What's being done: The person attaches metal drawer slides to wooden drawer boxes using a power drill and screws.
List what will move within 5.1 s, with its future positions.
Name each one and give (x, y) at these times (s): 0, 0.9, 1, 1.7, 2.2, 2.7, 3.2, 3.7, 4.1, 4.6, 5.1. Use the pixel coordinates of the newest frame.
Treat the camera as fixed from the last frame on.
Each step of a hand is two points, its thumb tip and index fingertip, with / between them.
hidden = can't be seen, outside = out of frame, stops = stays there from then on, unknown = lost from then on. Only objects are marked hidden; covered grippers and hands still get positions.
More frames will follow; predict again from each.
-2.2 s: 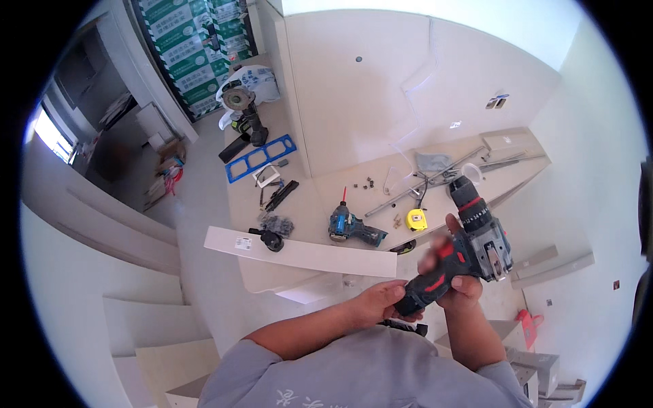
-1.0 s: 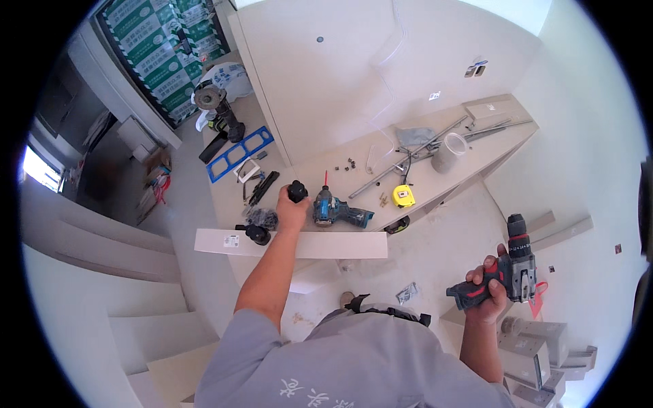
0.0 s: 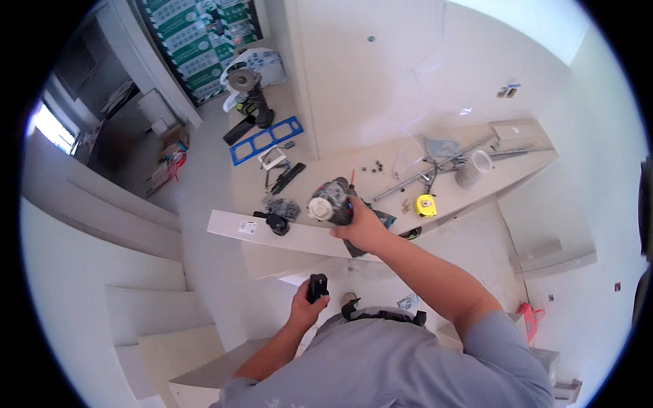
red and black cordless drill: (335, 207) (316, 184) (316, 184) (316, 184) (316, 184) hidden hidden hidden hidden hidden hidden
black battery pack: (317, 288) (301, 298) (303, 295) (355, 265) (457, 300) (474, 390) outside outside outside outside outside
blue impact driver with red bit: (375, 216) (375, 216) (339, 200) (481, 186) (555, 286) (536, 396) outside outside outside outside outside
left hand: (328, 299)/(317, 282) (313, 306)/(298, 289) (314, 303)/(300, 287) (358, 281)/(353, 253) (460, 299)/(464, 254) (471, 315)/(469, 310) (493, 358)/(497, 354) (514, 389)/(523, 385) (511, 393)/(520, 388) stops
right hand: (334, 232)/(349, 199) (335, 204)/(339, 186) (361, 215)/(361, 194) (406, 224)/(412, 184) (492, 299)/(507, 261) (483, 380)/(489, 374) outside outside outside outside outside

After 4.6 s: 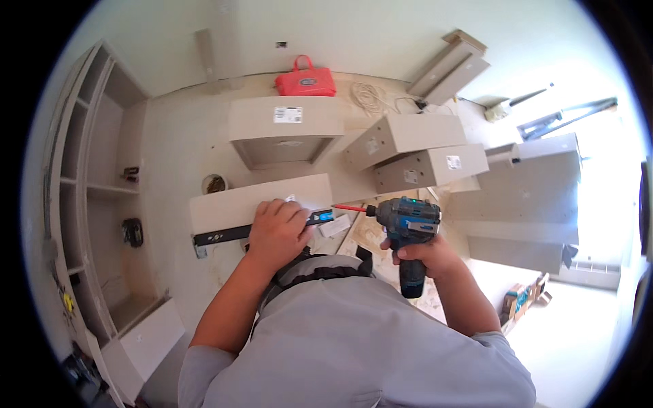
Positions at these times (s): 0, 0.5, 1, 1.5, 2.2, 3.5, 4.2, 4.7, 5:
black battery pack: (411, 288) (422, 266) hidden hidden hidden hidden hidden hidden hidden
blue impact driver with red bit: (409, 222) (386, 222) (366, 216) (366, 218) (367, 217) (436, 212) (375, 282) (293, 301) (284, 291)
left hand: (308, 231)/(306, 215) (310, 229)/(308, 216) (313, 225)/(307, 218) (315, 228)/(311, 217) (315, 229)/(310, 218) (270, 244)/(266, 219) (207, 249)/(202, 234) stops
right hand: (400, 255)/(390, 230) (388, 253)/(381, 227) (383, 229)/(373, 210) (385, 225)/(368, 209) (379, 223)/(358, 201) (419, 240)/(422, 209) (366, 297)/(373, 268) (289, 319)/(281, 278) (281, 311)/(271, 269)

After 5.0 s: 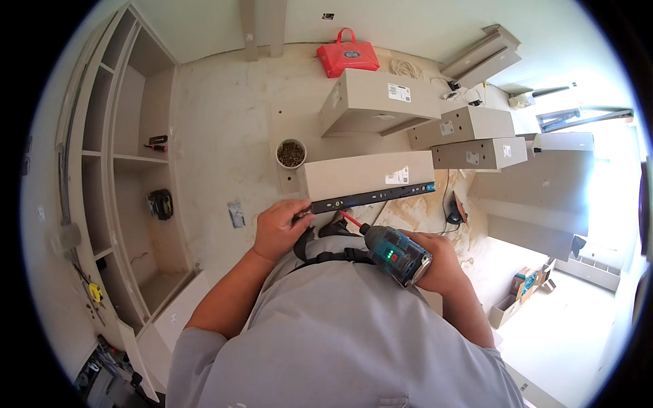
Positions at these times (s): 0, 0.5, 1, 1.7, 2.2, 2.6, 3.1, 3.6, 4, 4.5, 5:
black battery pack: hidden hidden hidden hidden (468, 259) (472, 237) (478, 243) (482, 256) (477, 253) (469, 251) (468, 257)
blue impact driver with red bit: (396, 254) (394, 241) (398, 229) (411, 234) (484, 222) (487, 200) (489, 208) (496, 224) (489, 220) (475, 216) (480, 222)
drawer box with metal slides: (368, 180) (368, 179) (371, 180) (372, 177) (386, 188) (304, 257) (320, 206) (361, 163) (369, 158) (371, 154) (377, 153)
left hand: (311, 217)/(308, 202) (311, 219)/(309, 210) (307, 227)/(313, 208) (322, 210)/(304, 155) (349, 225)/(341, 175) (334, 274)/(319, 227) (355, 227)/(353, 172) (390, 184)/(401, 138) (382, 187)/(394, 139) (362, 181)/(381, 134) (369, 180)/(383, 131)
right hand: (400, 272)/(394, 234) (398, 261)/(393, 225) (403, 254)/(401, 228) (409, 258)/(408, 235) (463, 242)/(467, 213) (469, 220)/(469, 196) (474, 225)/(476, 204) (481, 238)/(486, 218) (476, 233)/(480, 217) (462, 232)/(465, 214) (466, 238)/(470, 219)

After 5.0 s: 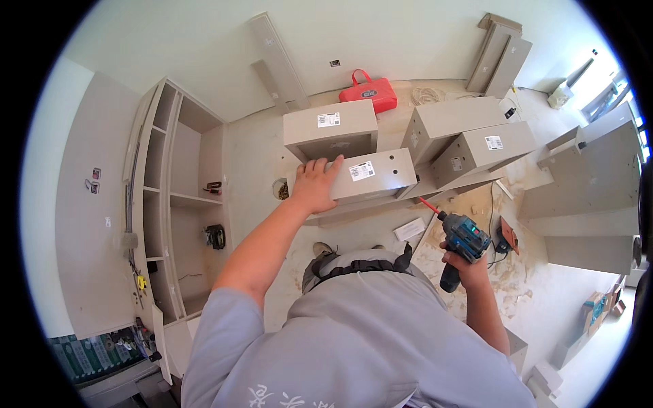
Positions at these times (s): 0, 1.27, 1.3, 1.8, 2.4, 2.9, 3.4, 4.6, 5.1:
black battery pack: (449, 282) (378, 250) (375, 249) (361, 229) (334, 177) (339, 184) (409, 258) (440, 279) (436, 277)
blue impact driver with red bit: (464, 238) (386, 198) (385, 196) (388, 178) (370, 136) (366, 134) (440, 207) (458, 235) (453, 234)
drawer box with metal slides: (355, 181) (358, 179) (358, 179) (358, 179) (332, 150) (326, 135) (333, 131) stops
plain drawer box: (330, 129) (334, 126) (330, 125) (226, 115) (182, 174) (198, 208) (303, 206) (345, 179) (344, 180)
left hand: (334, 204)/(339, 158) (320, 143)/(333, 96) (317, 140)/(330, 94) (205, 136)/(203, 86) (159, 208)/(143, 163) (163, 253)/(138, 202) (249, 251)/(226, 193) (336, 205)/(328, 153) (317, 211)/(288, 169)
right hand: (443, 258)/(450, 236) (374, 217)/(373, 203) (369, 213)/(369, 201) (372, 187)/(371, 181) (350, 139)/(354, 138) (351, 140)/(348, 140) (426, 223)/(420, 203) (443, 253)/(444, 234) (437, 251)/(439, 232)

